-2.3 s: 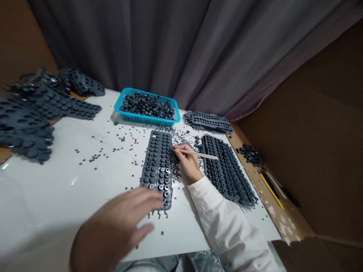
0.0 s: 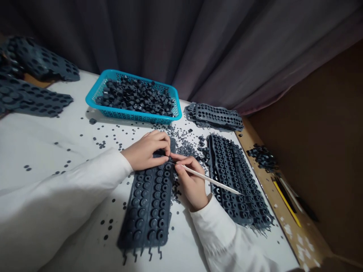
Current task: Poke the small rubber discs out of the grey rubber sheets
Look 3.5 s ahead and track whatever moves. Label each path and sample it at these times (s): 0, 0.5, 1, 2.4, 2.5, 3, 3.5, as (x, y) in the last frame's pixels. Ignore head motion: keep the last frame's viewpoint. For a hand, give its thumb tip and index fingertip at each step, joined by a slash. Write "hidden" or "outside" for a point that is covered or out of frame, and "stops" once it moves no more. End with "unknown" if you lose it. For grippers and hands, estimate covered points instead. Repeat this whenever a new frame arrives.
left hand: (168, 157)/(166, 158) (168, 158)/(167, 158) (164, 161)/(168, 152) (164, 161)/(166, 154) (165, 161)/(167, 154) (166, 162)/(169, 153) (165, 165)/(168, 154)
right hand: (177, 165)/(178, 167) (175, 164)/(177, 167) (175, 164)/(177, 167) (175, 162)/(175, 165) (176, 161)/(175, 165) (181, 158)/(181, 161) (180, 162)/(180, 164)

